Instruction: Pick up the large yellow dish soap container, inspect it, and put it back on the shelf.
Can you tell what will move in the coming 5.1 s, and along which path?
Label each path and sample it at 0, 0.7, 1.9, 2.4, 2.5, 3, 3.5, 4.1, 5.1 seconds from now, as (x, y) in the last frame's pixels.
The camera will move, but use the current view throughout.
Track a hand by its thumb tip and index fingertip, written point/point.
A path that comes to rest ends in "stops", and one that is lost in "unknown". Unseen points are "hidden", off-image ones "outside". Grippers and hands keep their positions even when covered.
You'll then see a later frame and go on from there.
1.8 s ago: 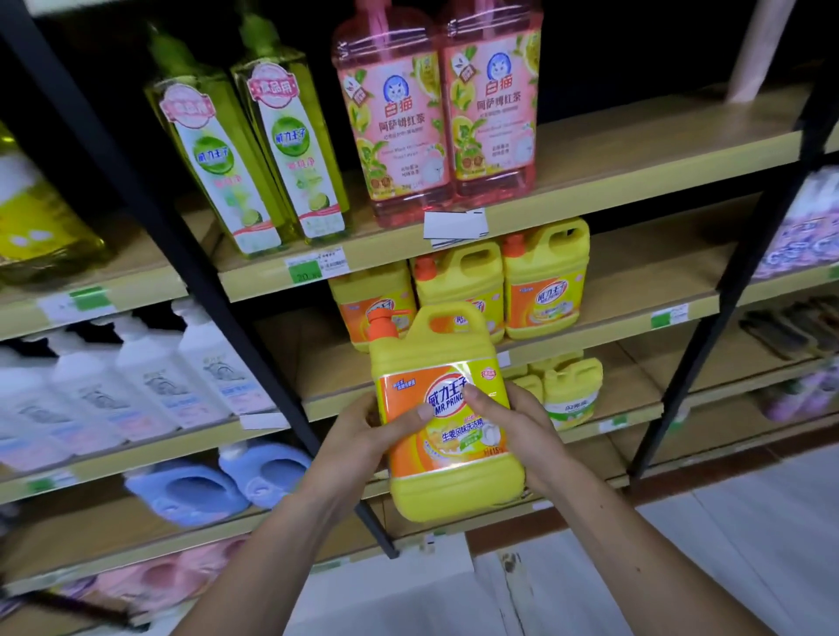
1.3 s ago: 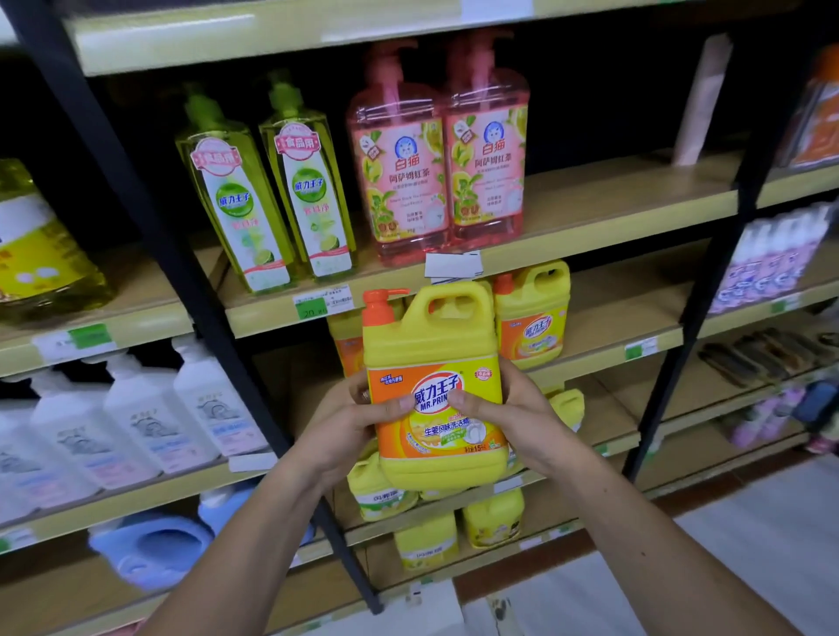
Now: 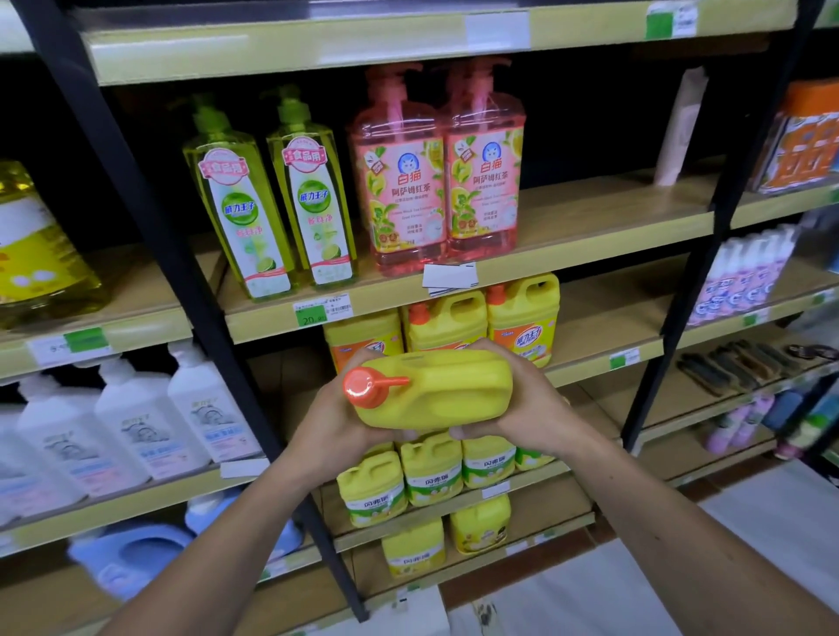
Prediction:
large yellow dish soap jug with red pump: (430, 389) (386, 394) (390, 395) (382, 409) (380, 414) (383, 415) (379, 403) (401, 428) (366, 431)
left hand: (421, 436)/(396, 369) (372, 387)/(370, 377) (420, 422)/(391, 387) (387, 420)/(356, 388) (383, 426)/(357, 396) (372, 415)/(362, 399) (358, 383)/(371, 394) (376, 391)/(393, 412) (369, 474)/(334, 404)
right hand: (449, 432)/(456, 362) (424, 346)/(402, 355) (409, 361)/(400, 373) (383, 389)/(386, 369) (379, 394)/(391, 368) (381, 407)/(391, 387) (389, 363)/(389, 363) (410, 379)/(401, 396) (415, 475)/(384, 395)

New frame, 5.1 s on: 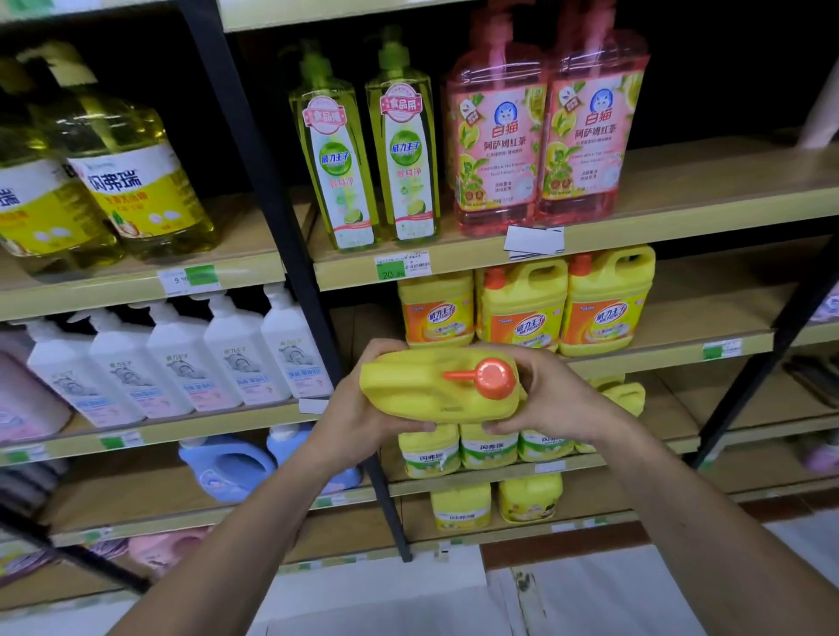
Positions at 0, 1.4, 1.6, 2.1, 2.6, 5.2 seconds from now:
large yellow dish soap jug with red pump: (439, 384) (415, 408) (475, 408) (545, 435) (541, 455) hidden
left hand: (439, 424)/(411, 354) (403, 389)/(462, 379) (445, 381)/(471, 378) (435, 356)/(390, 332) (443, 319)/(425, 298) unknown
right hand: (482, 432)/(460, 351) (399, 438)/(414, 365) (432, 415)/(484, 370) (557, 402)/(552, 393) (546, 437)/(552, 411) unknown

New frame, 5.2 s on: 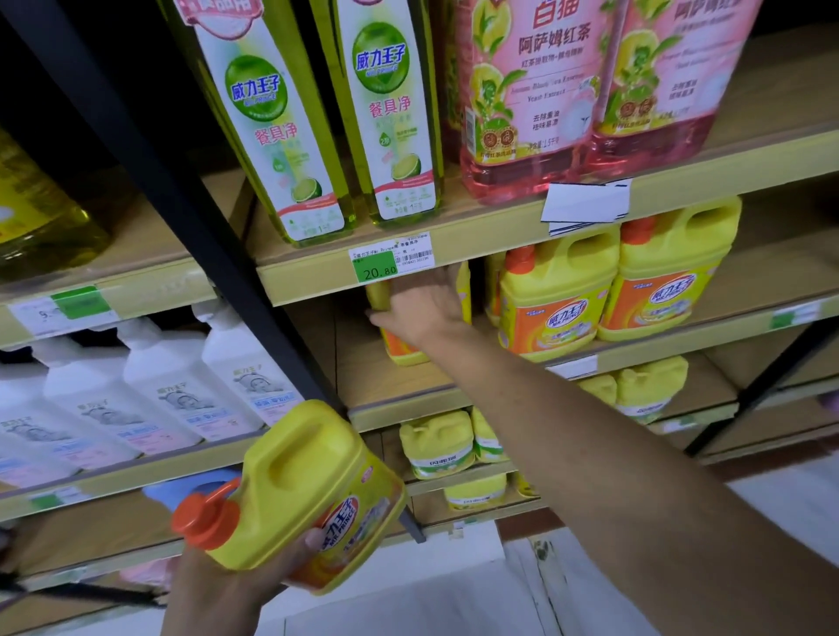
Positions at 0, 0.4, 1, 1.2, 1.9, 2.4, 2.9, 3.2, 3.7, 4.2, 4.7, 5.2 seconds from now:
large yellow dish soap jug with red pump: hidden hidden (329, 485) (378, 459) (738, 421) (749, 434) (647, 468) (645, 499) (542, 492) (744, 504) (731, 425) (783, 372)
large yellow dish soap jug with orange label: hidden hidden (426, 306) (441, 296) stops

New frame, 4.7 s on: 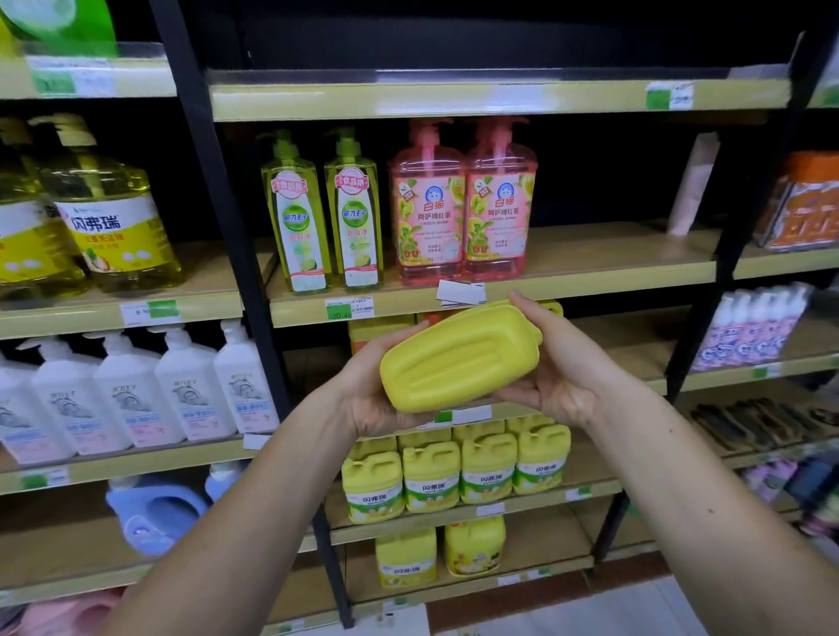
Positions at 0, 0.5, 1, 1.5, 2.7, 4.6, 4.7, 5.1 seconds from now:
large yellow dish soap jug with red pump: (460, 357) (468, 331) (466, 326) (485, 405) (444, 382) (406, 353) (415, 385) (433, 399)
left hand: (435, 331)/(455, 366) (453, 337)/(484, 351) (447, 339)/(483, 349) (446, 360)/(465, 335) (429, 435)/(412, 364) unknown
right hand: (504, 293)/(483, 325) (517, 307)/(512, 287) (505, 333)/(496, 325) (496, 451)/(450, 390) (475, 429)/(466, 350) (436, 352)/(445, 324) (441, 406)/(420, 373) (439, 453)/(442, 383)

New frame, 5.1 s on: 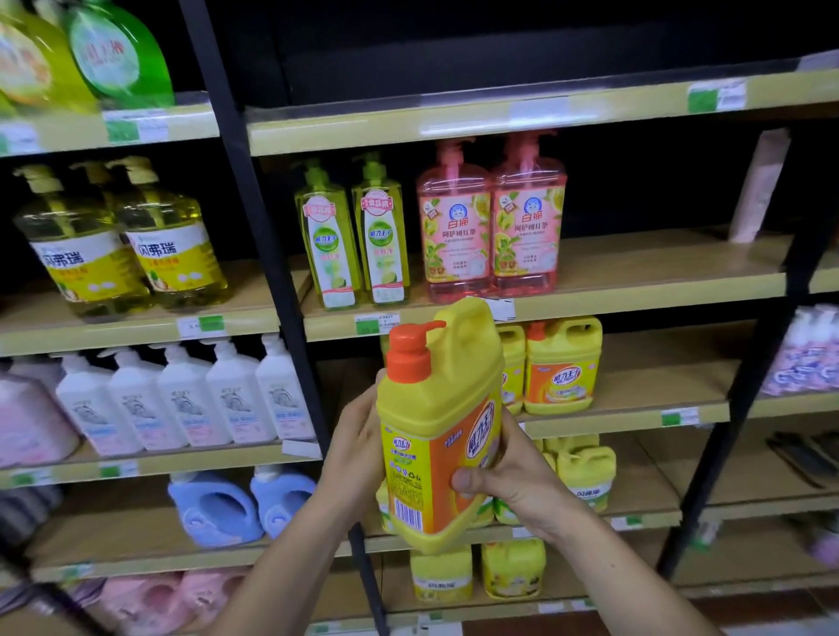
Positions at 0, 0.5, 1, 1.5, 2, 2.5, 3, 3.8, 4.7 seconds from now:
large yellow dish soap jug with red pump: (442, 422) (447, 429) (438, 431) (405, 376) (410, 379) (411, 375) (413, 378) stops
large yellow dish soap jug with red pump: (510, 367) (510, 367) (510, 367) (510, 367) (510, 367) (510, 367) (483, 374) (487, 400) (624, 411)
left hand: (398, 391)/(424, 414) (453, 469)/(402, 418) (431, 470)/(407, 423) (402, 397)/(384, 371) (399, 402)/(386, 379) (403, 398)/(389, 381) (407, 397)/(393, 381) (416, 416)/(375, 373) (662, 440)/(605, 406)
right hand: (443, 479)/(458, 403) (450, 481)/(480, 403) (435, 479)/(458, 426) (413, 404)/(438, 370) (416, 389)/(439, 379) (430, 383)/(446, 361) (498, 370)/(505, 344) (490, 416)/(492, 390) (644, 397)/(617, 375)

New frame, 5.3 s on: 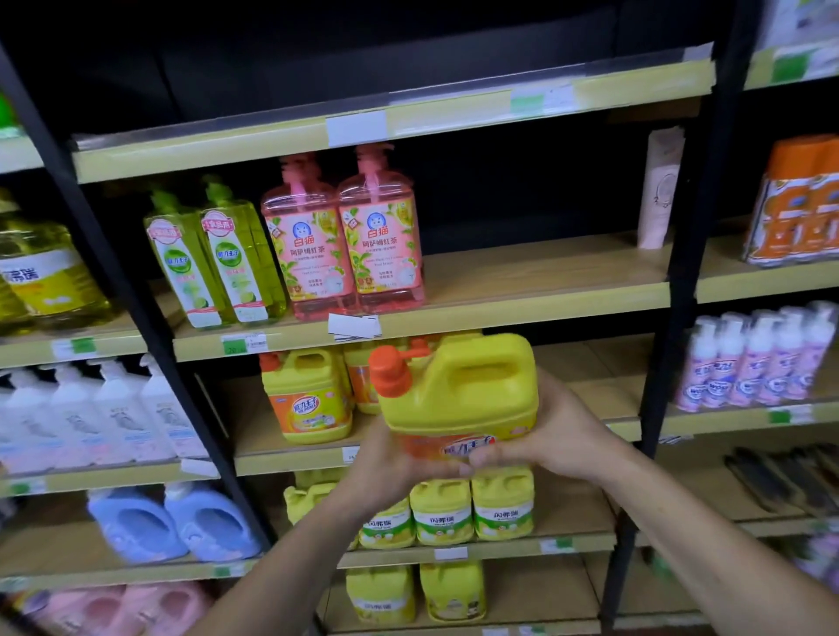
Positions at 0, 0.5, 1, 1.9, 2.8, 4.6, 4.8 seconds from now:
large yellow dish soap jug with red pump: (456, 397) (480, 395) (484, 401) (441, 416) (437, 369) (417, 429) (422, 435)
left hand: (473, 467)/(460, 409) (453, 399)/(431, 334) (469, 417)/(443, 353) (415, 362)/(439, 385) (411, 353)/(468, 362) (337, 368)/(394, 388) (405, 420)/(395, 412)
right hand: (477, 456)/(481, 381) (496, 411)/(500, 346) (489, 440)/(497, 365) (434, 362)/(428, 381) (483, 325)/(467, 296) (401, 446)/(422, 386) (409, 442)/(439, 393)

